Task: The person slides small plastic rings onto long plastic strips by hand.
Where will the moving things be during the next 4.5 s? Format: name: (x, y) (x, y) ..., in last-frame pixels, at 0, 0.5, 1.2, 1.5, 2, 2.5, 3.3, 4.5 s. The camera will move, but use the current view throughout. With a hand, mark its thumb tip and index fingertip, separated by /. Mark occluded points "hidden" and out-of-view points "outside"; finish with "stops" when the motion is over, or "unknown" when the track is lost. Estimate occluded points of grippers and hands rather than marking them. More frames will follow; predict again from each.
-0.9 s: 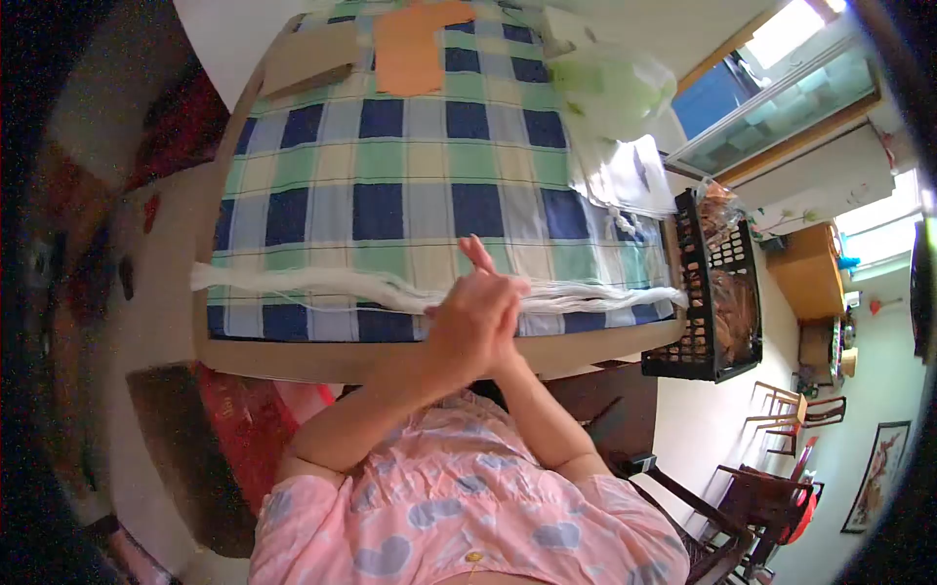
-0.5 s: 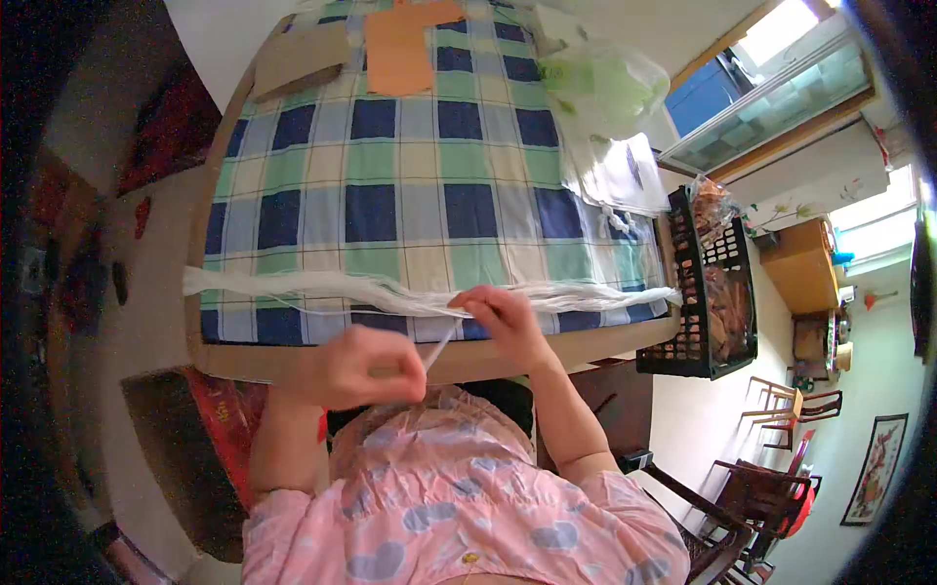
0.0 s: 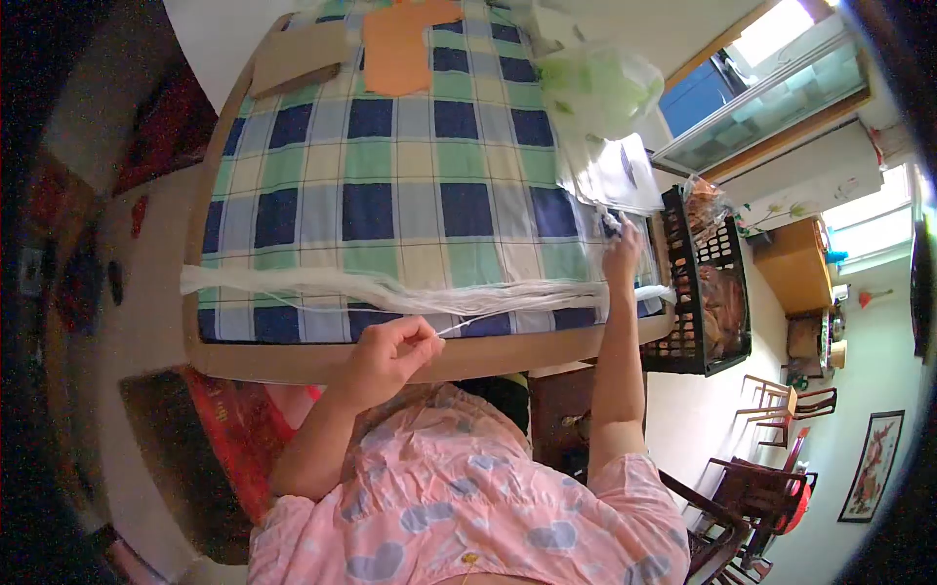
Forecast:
thin white plastic strip: (457, 326) (444, 291) (457, 322) (463, 327) (462, 324) (462, 322) (447, 308) (445, 335)
left hand: (435, 343)/(432, 348) (446, 317)/(451, 309) (445, 372)/(445, 347) (456, 360)/(454, 335) (460, 360)/(460, 324) (445, 351)/(456, 324) (443, 329)/(456, 311) (448, 345)/(446, 337)
right hand: (614, 237)/(612, 219) (448, 347)/(437, 317) (471, 331)/(465, 324) (474, 324)/(470, 318) (479, 324)/(470, 317) (483, 327)/(475, 321) (465, 321)/(458, 318) (461, 348)/(457, 333)

